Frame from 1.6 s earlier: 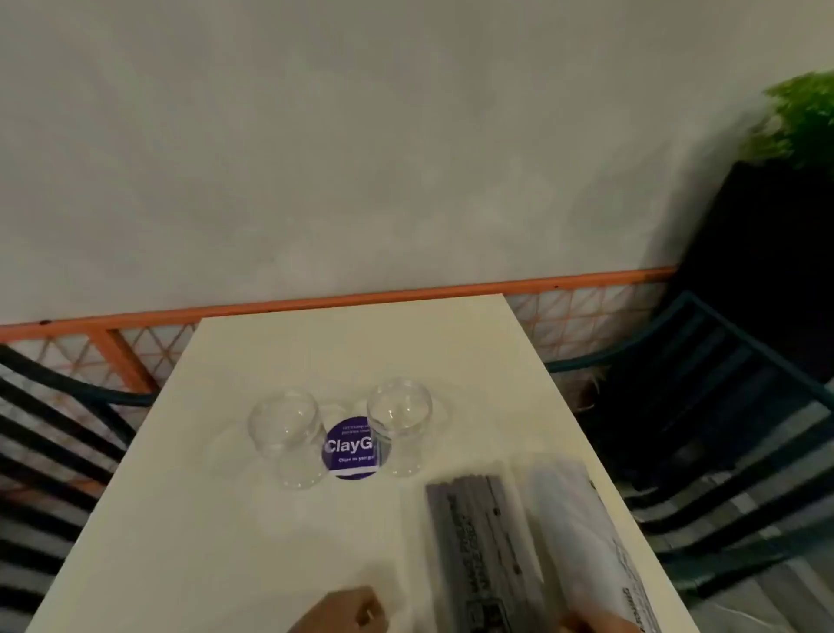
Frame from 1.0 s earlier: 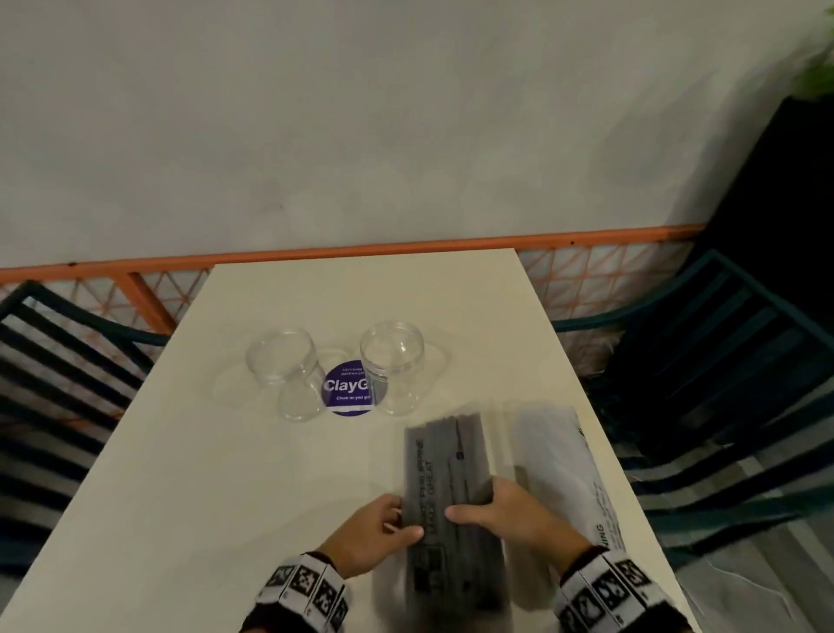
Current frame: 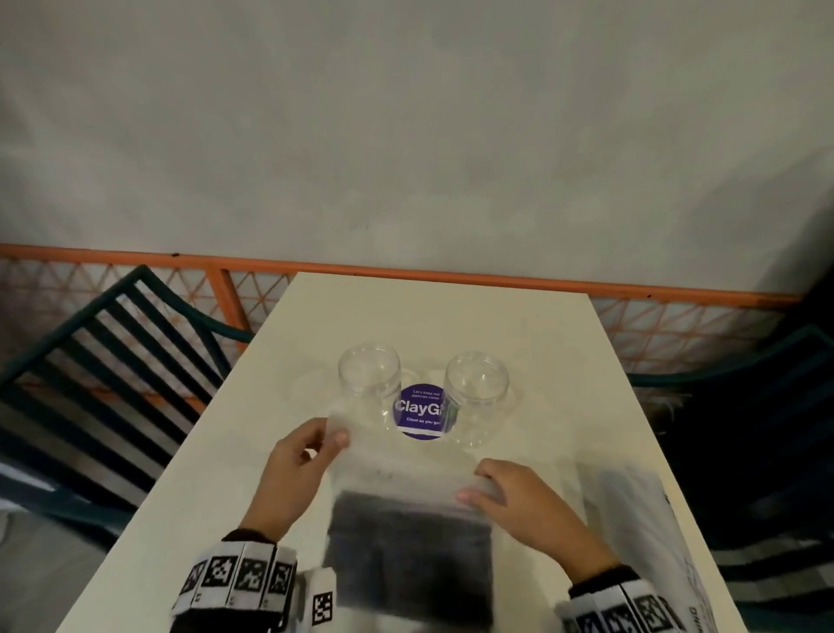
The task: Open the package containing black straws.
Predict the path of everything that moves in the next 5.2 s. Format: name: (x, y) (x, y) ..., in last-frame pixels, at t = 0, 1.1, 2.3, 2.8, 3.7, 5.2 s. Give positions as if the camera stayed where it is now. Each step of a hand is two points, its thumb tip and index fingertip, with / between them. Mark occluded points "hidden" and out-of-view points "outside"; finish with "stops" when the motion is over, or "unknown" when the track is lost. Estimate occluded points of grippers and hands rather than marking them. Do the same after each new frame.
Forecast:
frosted plastic bag: (409, 525) (398, 525) (398, 479) (387, 486) (405, 462) (401, 485)
bundle of black straws: (409, 559) (398, 571) (393, 528) (375, 537) (402, 494) (398, 516)
left hand: (344, 434)/(352, 433) (349, 420)/(349, 424) (400, 418)/(414, 416) (326, 431)/(341, 408) (333, 444)/(327, 401) (348, 474)/(336, 449)
right hand: (453, 490)/(469, 489) (368, 425)/(369, 425) (471, 441)/(470, 441) (475, 441)/(475, 434) (484, 410)/(462, 410) (467, 466)/(464, 437)

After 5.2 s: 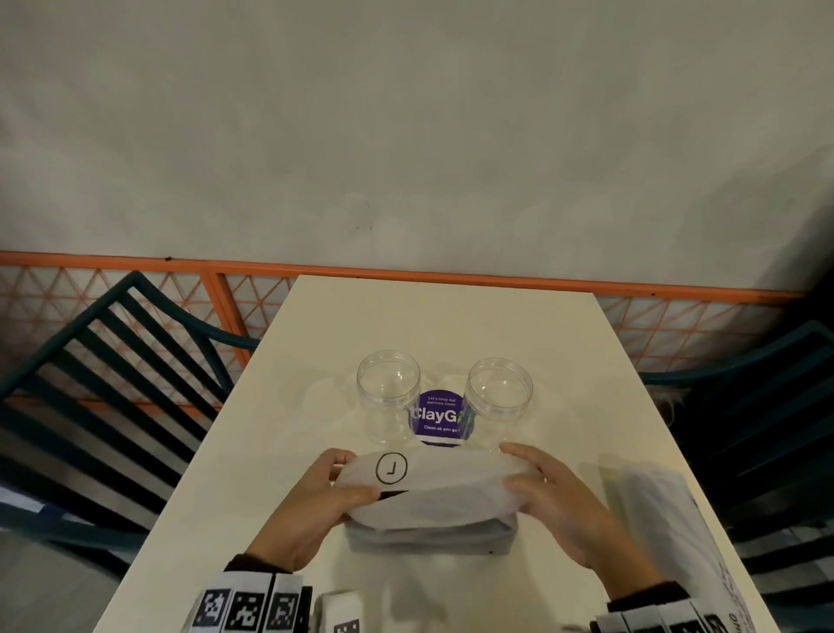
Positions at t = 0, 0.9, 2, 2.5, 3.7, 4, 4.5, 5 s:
frosted plastic bag: (430, 500) (426, 505) (425, 518) (417, 517) (442, 514) (445, 524) (440, 532) (406, 522)
bundle of black straws: (430, 532) (421, 505) (426, 497) (412, 530) (438, 515) (441, 539) (438, 538) (406, 514)
left hand: (383, 495)/(367, 467) (350, 458)/(363, 476) (368, 470)/(360, 509) (351, 479)/(369, 492) (375, 477)/(366, 471) (363, 489)/(387, 498) (369, 485)/(393, 450) (379, 486)/(399, 451)
right hand: (503, 480)/(495, 449) (522, 502)/(504, 495) (481, 484)/(472, 492) (507, 509)/(492, 504) (543, 499)/(531, 494) (527, 514)/(506, 508) (521, 495)/(503, 479) (428, 502)/(405, 489)

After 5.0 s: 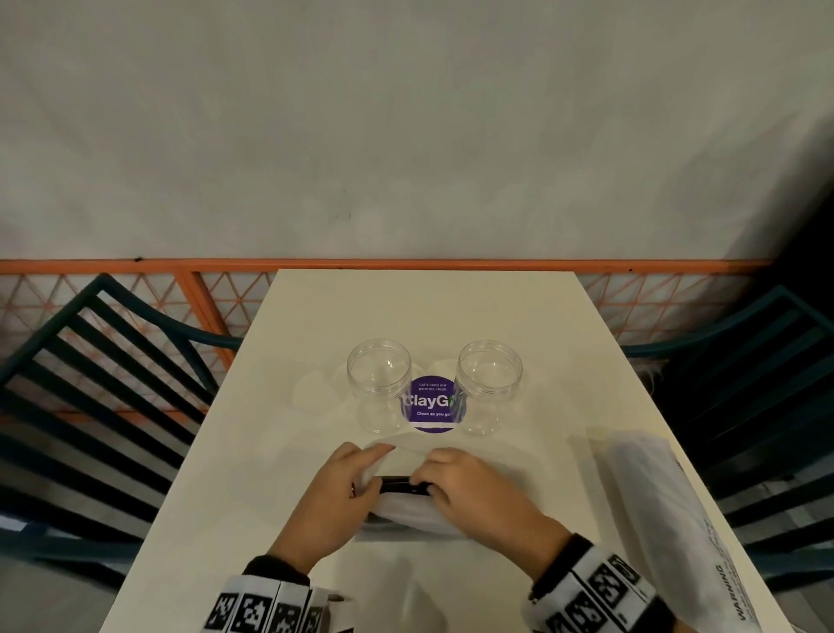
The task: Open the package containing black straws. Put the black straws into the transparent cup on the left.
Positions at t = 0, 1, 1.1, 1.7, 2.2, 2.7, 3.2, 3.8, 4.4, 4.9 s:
frosted plastic bag: (407, 506) (442, 480) (446, 479) (451, 482) (425, 468) (433, 473) (438, 476) (433, 481) (428, 486) (420, 507)
bundle of black straws: (407, 499) (435, 480) (439, 482) (448, 485) (443, 468) (446, 470) (453, 464) (455, 465) (452, 458) (444, 465)
left hand: (378, 474)/(395, 437) (374, 474)/(374, 431) (372, 475)/(383, 442) (370, 450)/(367, 453) (356, 437)/(360, 450) (383, 454)/(381, 464) (389, 448)/(392, 454) (392, 454)/(379, 466) (391, 454)/(393, 455) (383, 447)/(381, 392)
right hand: (428, 485)/(404, 475) (467, 455)/(447, 435) (478, 452)/(463, 448) (474, 473)/(471, 459) (476, 470)/(474, 445) (453, 471)/(449, 433) (447, 464)/(449, 428) (447, 465)/(459, 420) (433, 478)/(440, 439) (426, 488)/(430, 438)

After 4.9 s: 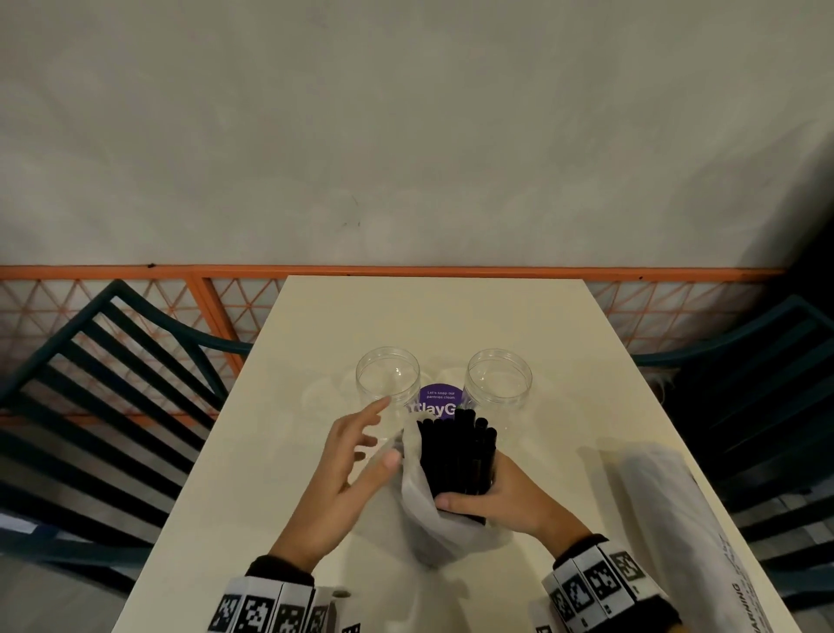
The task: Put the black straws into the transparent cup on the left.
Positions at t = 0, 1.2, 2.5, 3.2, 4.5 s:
frosted plastic bag: (430, 519) (419, 529) (432, 508) (448, 491) (446, 501)
bundle of black straws: (453, 476) (441, 487) (426, 452) (447, 432) (430, 425)
left hand: (393, 458)/(392, 402) (377, 470)/(402, 449) (408, 465)/(384, 454) (452, 516)/(445, 478) (443, 458)/(431, 413)
right hand: (435, 500)/(439, 449) (440, 551)/(442, 459) (462, 470)/(479, 476) (474, 460)/(481, 458) (449, 495)/(456, 449)

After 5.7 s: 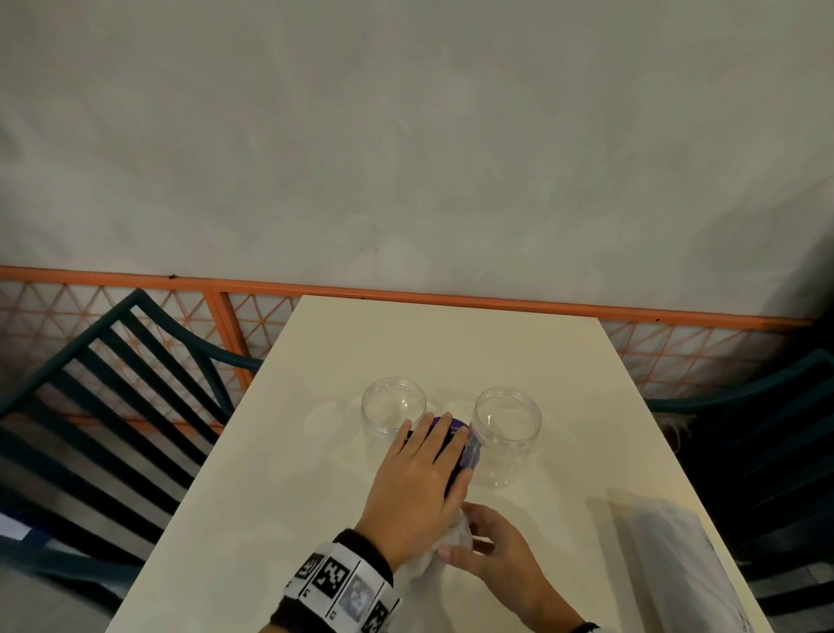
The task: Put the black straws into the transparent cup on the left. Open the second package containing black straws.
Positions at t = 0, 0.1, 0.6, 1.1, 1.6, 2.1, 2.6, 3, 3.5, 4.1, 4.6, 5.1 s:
frosted plastic bag: (446, 543) (441, 542) (476, 342) (429, 310) (393, 352) (391, 349) (381, 303) (328, 385) (307, 488) (292, 578) (308, 530) (304, 559)
bundle of black straws: (450, 480) (434, 480) (430, 369) (410, 368) (392, 375) (396, 407) stops
left hand: (467, 469)/(460, 444) (455, 467)/(448, 422) (387, 393)/(362, 343) (431, 405)/(378, 381) (377, 442)/(335, 374) (348, 376)/(349, 350) (328, 337)/(321, 327) (293, 469)/(296, 445) (195, 537)/(186, 550) (252, 580)/(270, 581) (235, 559)/(215, 568) (223, 603)/(227, 588)
right hand: (436, 561)/(446, 510) (437, 564)/(450, 505) (454, 387)/(452, 350) (401, 366)/(399, 358) (377, 435)/(361, 417) (440, 360)/(472, 330) (435, 367)/(426, 334) (377, 440)/(394, 444) (422, 472)/(414, 459) (356, 585)/(357, 525) (393, 528)/(385, 536) (374, 573)/(396, 579)

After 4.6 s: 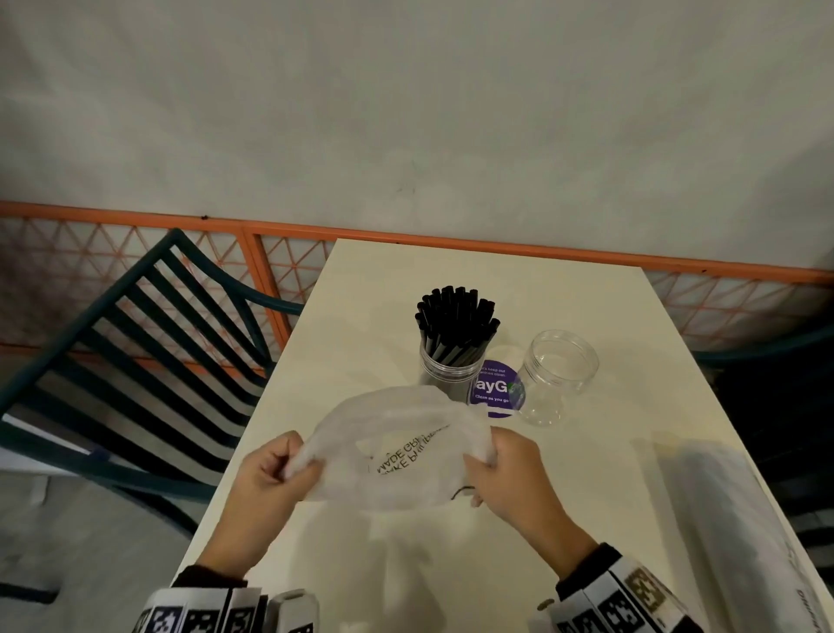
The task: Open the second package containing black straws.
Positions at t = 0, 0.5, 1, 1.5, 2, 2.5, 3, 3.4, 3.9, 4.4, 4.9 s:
frosted plastic bag: (397, 450) (390, 476) (373, 504) (375, 514) (406, 521) stops
zipper package of black straws: (732, 538) (732, 538) (732, 538) (732, 538) (732, 538) (694, 554) (660, 558) (666, 567) (655, 558) (719, 563) (731, 554)
left hand: (331, 473)/(309, 481) (316, 511)/(320, 499) (289, 574)/(289, 544) (356, 571)/(343, 546) (408, 529)/(408, 512) (606, 529)/(606, 507) (567, 500)/(582, 497) (587, 546)/(608, 540) (537, 458)/(547, 444) (799, 472)/(765, 468) (625, 425)/(613, 424)
right hand: (466, 454)/(460, 461) (448, 493)/(468, 499) (399, 594)/(399, 499) (389, 576)/(392, 523) (633, 503)/(642, 482) (684, 580)/(699, 509) (663, 600)/(650, 521) (702, 549)/(653, 524) (745, 474)/(740, 464) (762, 470)/(760, 467) outside

